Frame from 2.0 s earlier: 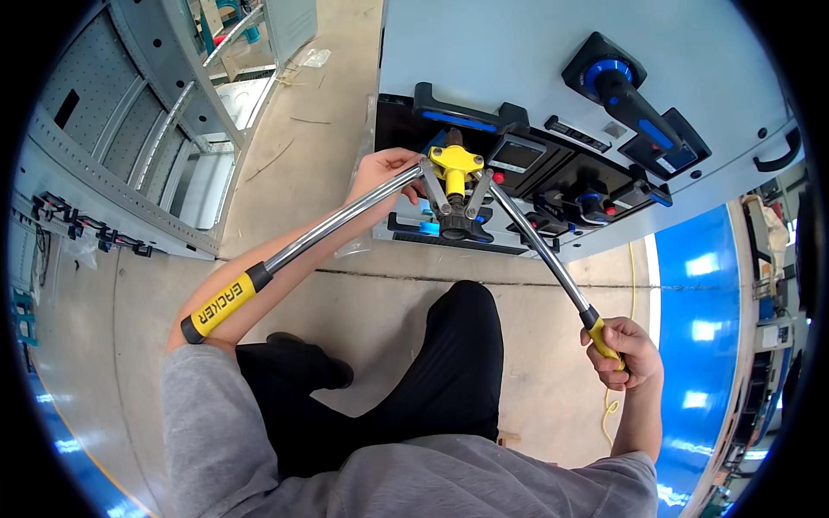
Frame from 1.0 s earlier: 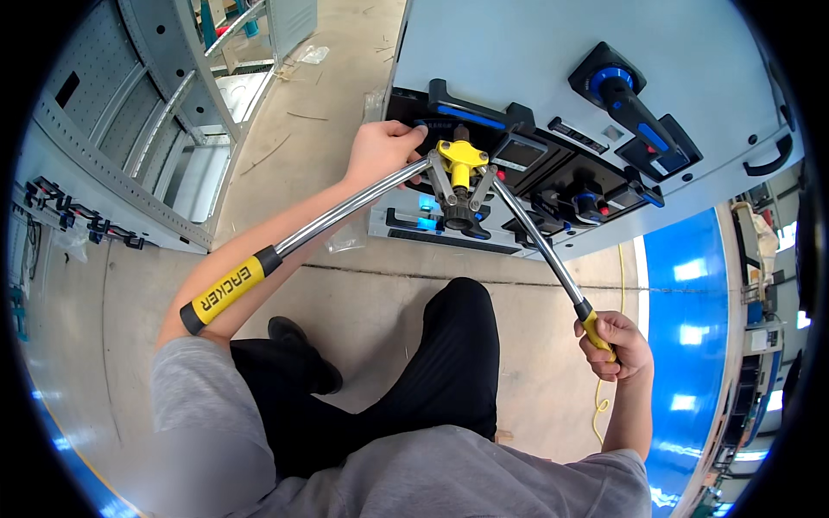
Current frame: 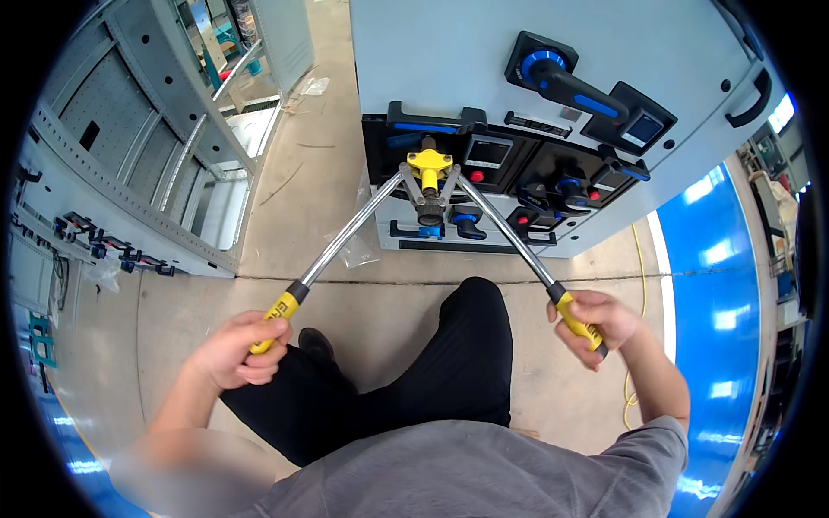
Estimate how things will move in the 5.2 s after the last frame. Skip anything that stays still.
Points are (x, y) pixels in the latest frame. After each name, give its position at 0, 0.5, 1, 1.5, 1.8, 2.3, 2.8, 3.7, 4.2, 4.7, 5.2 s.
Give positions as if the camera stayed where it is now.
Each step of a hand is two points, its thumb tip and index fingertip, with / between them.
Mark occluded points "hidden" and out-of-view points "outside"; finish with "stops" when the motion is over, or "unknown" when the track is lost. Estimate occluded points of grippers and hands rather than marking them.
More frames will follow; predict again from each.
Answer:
yellow two-handled rivet gun: (429, 164) (421, 166) (430, 166) (433, 171) (457, 176) (543, 197) (531, 216) (477, 275) (466, 271) (479, 296) (481, 315)
left hand: (275, 315)/(277, 339) (393, 366)/(403, 385) (233, 221)/(244, 249) (294, 324)/(322, 352) (429, 391)/(426, 394) (314, 196)/(307, 186) (405, 274)/(392, 269) (387, 307)/(381, 301) (377, 307)/(369, 304) (385, 323)/(378, 317) (394, 336)/(381, 331)
right hand: (576, 293)/(559, 317) (454, 333)/(429, 356) (596, 246)/(579, 240) (540, 302)/(514, 337) (476, 360)/(448, 378) (620, 271)/(626, 271) (554, 322)/(554, 313) (546, 507)/(544, 503) (535, 491)/(541, 484) (537, 498)/(540, 498) (547, 356)/(547, 350)

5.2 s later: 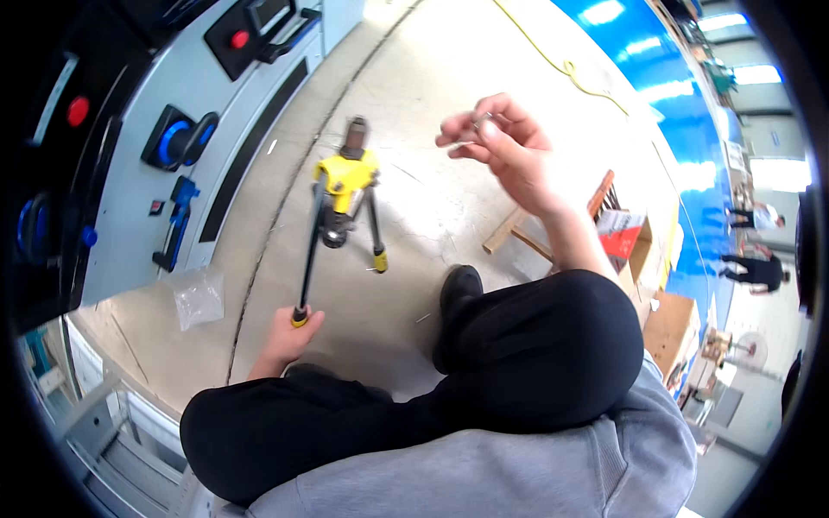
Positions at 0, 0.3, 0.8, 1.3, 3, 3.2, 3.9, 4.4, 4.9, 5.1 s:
yellow two-handled rivet gun: (346, 175) (368, 199) (385, 205) (383, 209) (111, 278) (130, 247) (110, 215) (112, 214) (115, 215) (103, 222)
silver blind rivet: (477, 124) (394, 120) (411, 125) (418, 129) hidden (48, 229) (50, 198) (53, 195) (57, 196) (45, 206)
left hand: (321, 315)/(307, 330) (333, 336)/(316, 353) (336, 339)/(320, 354) (332, 342)/(317, 356) (215, 361)/(223, 380) (231, 356)/(240, 374) (226, 353)/(233, 369) (233, 353)/(238, 370) (235, 358)/(241, 373) (231, 360)/(236, 375)
right hand: (485, 124)/(473, 117) (412, 105)/(394, 112) (419, 118)/(401, 120) (429, 128)/(409, 126) (338, 199)/(371, 156) (350, 186)/(393, 158) (338, 166)/(383, 156) (338, 170)/(391, 156) (342, 174)/(396, 160) (335, 174)/(387, 158)

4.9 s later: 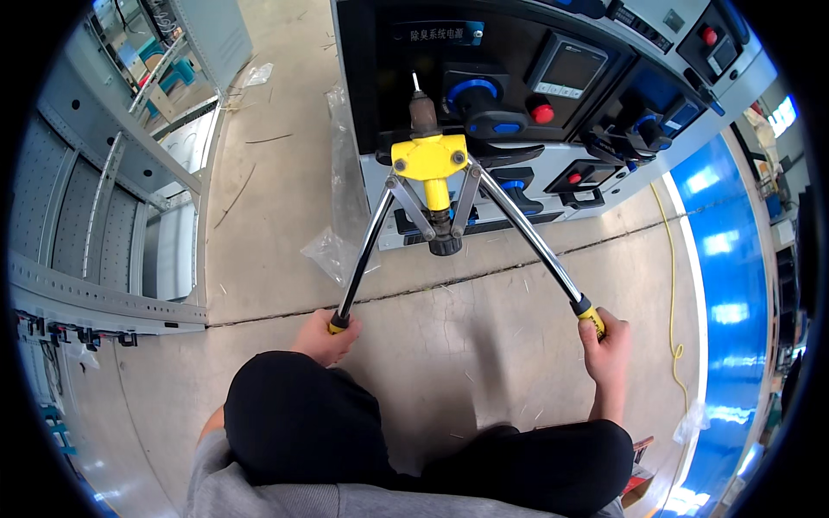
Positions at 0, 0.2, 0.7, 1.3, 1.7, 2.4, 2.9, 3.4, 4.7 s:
yellow two-handled rivet gun: (430, 158) (420, 148) (424, 151) (422, 131) (410, 125) (415, 83) (409, 56) (393, 57) hidden
silver blind rivet: (416, 82) (404, 69) (409, 72) (405, 46) (393, 39) hidden hidden hidden hidden
left hand: (360, 325)/(349, 337) (354, 322)/(342, 333) (356, 323)/(345, 336) (350, 319)/(334, 331) (300, 348)/(277, 352) (163, 345)/(123, 353) (117, 339)/(91, 332) (121, 326)/(130, 326) unknown
right hand: (575, 318)/(592, 335) (576, 315)/(591, 330) (577, 318)/(592, 333) (584, 312)/(599, 328) (684, 353)/(712, 297) (759, 199)/(755, 187) (770, 222)/(776, 211) (776, 214)/(781, 213) (781, 347)/(753, 359)

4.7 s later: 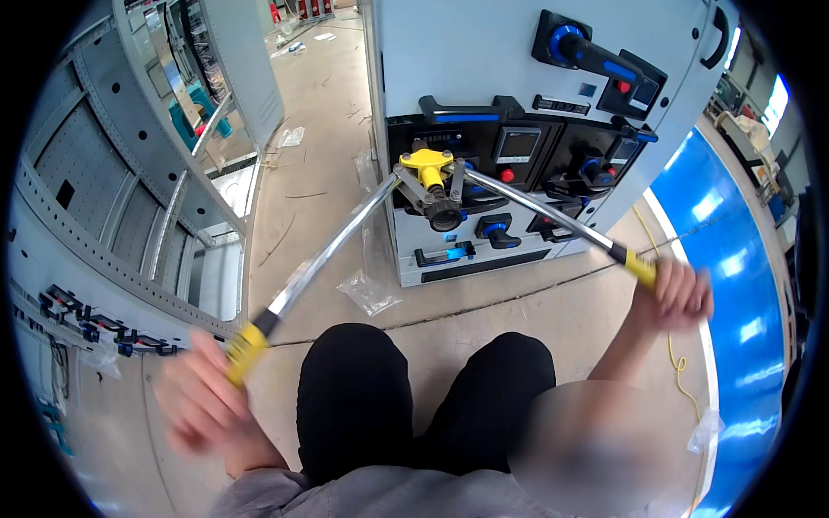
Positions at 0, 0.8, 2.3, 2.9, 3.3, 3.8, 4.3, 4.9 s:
yellow two-handled rivet gun: (426, 163) (411, 176) (584, 237) (617, 196) (558, 213) (554, 219) (576, 226) (577, 240)
left hand: (167, 412)/(204, 433) (454, 505)/(437, 483) (479, 253)/(466, 253) (514, 279)/(502, 285) (491, 317)/(473, 319) (486, 313)/(466, 313) (481, 322)/(463, 323) (476, 332)/(462, 329)
right hand: (707, 286)/(684, 304) (554, 493)/(516, 478) (671, 421)/(680, 417) (607, 382)/(614, 374) (622, 484)/(617, 487) (618, 489)/(609, 488) (611, 467)/(612, 461) (622, 473)/(623, 462)

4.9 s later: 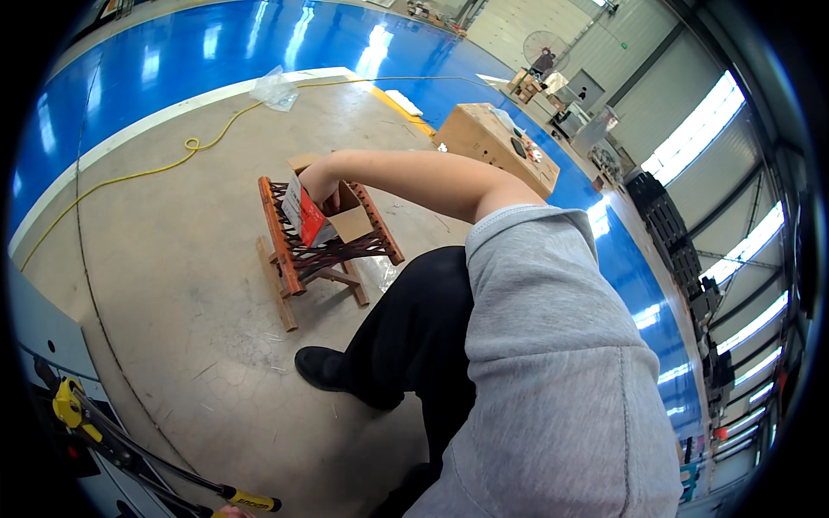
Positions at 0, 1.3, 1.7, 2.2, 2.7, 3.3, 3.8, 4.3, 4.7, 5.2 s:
yellow two-handled rivet gun: (69, 405) (99, 401) (113, 384) (135, 403) (195, 338) (193, 342) (197, 337) (192, 339) (196, 338) (184, 337)
silver blind rivet: hidden hidden hidden (128, 240) (106, 301) (121, 313) (129, 312) (119, 318) (121, 314) (108, 322)
left hand: (232, 505)/outside (249, 513)/outside (250, 509)/outside (263, 517)/(255, 517) outside stops
right hand: (320, 213)/(304, 213) (301, 220)/(303, 213) (321, 196)/(328, 197) (143, 246)/(145, 249) (86, 292)/(115, 295) (99, 311)/(132, 308) (109, 321)/(139, 306) (99, 320)/(131, 309) (98, 315)/(130, 307) (77, 312)/(83, 328)

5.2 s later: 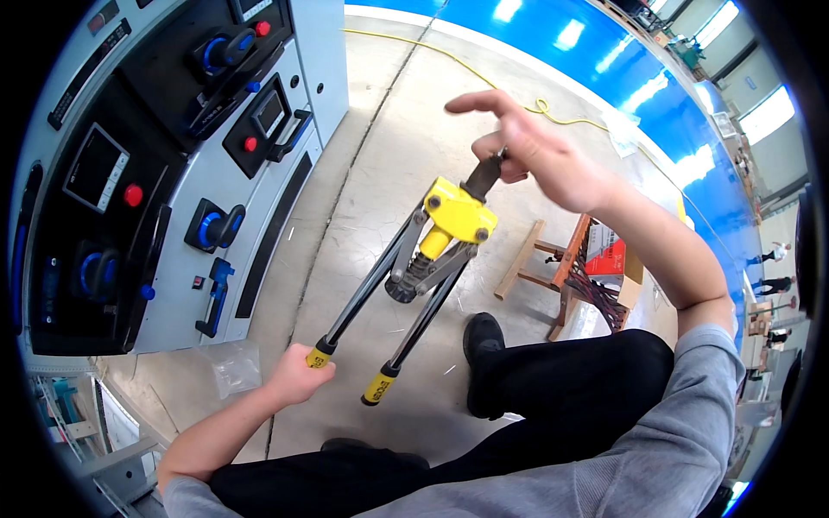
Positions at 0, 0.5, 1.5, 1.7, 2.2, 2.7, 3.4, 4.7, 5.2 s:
yellow two-handled rivet gun: (457, 214) (283, 78) (312, 249) (245, 246) (211, 299) (280, 322) (343, 294) (336, 280) (248, 85)
silver blind rivet: (504, 152) outside (300, 184) (202, 201) (151, 270) (252, 286) (329, 240) (315, 223) (213, 27)
shiny blue nameplate: hidden hidden hidden hidden hidden (259, 124) (311, 241) hidden (208, 60)
left hand: (332, 365)/(317, 378) (296, 327)/(294, 347) (271, 380)/(267, 386) (278, 385)/(277, 398) (267, 409)/(270, 422) (289, 438)/(287, 451) (304, 424)/(300, 434) (301, 403)/(294, 414) (261, 324)/(256, 342)
right hand: (503, 116)/(456, 121) (372, 316)/(342, 296) (376, 245)/(392, 241) (370, 248)/(391, 244) (270, 88)/(294, 110) (274, 115)/(267, 146) (313, 248)/(296, 246) (410, 261)/(402, 258) (422, 145)/(438, 149)

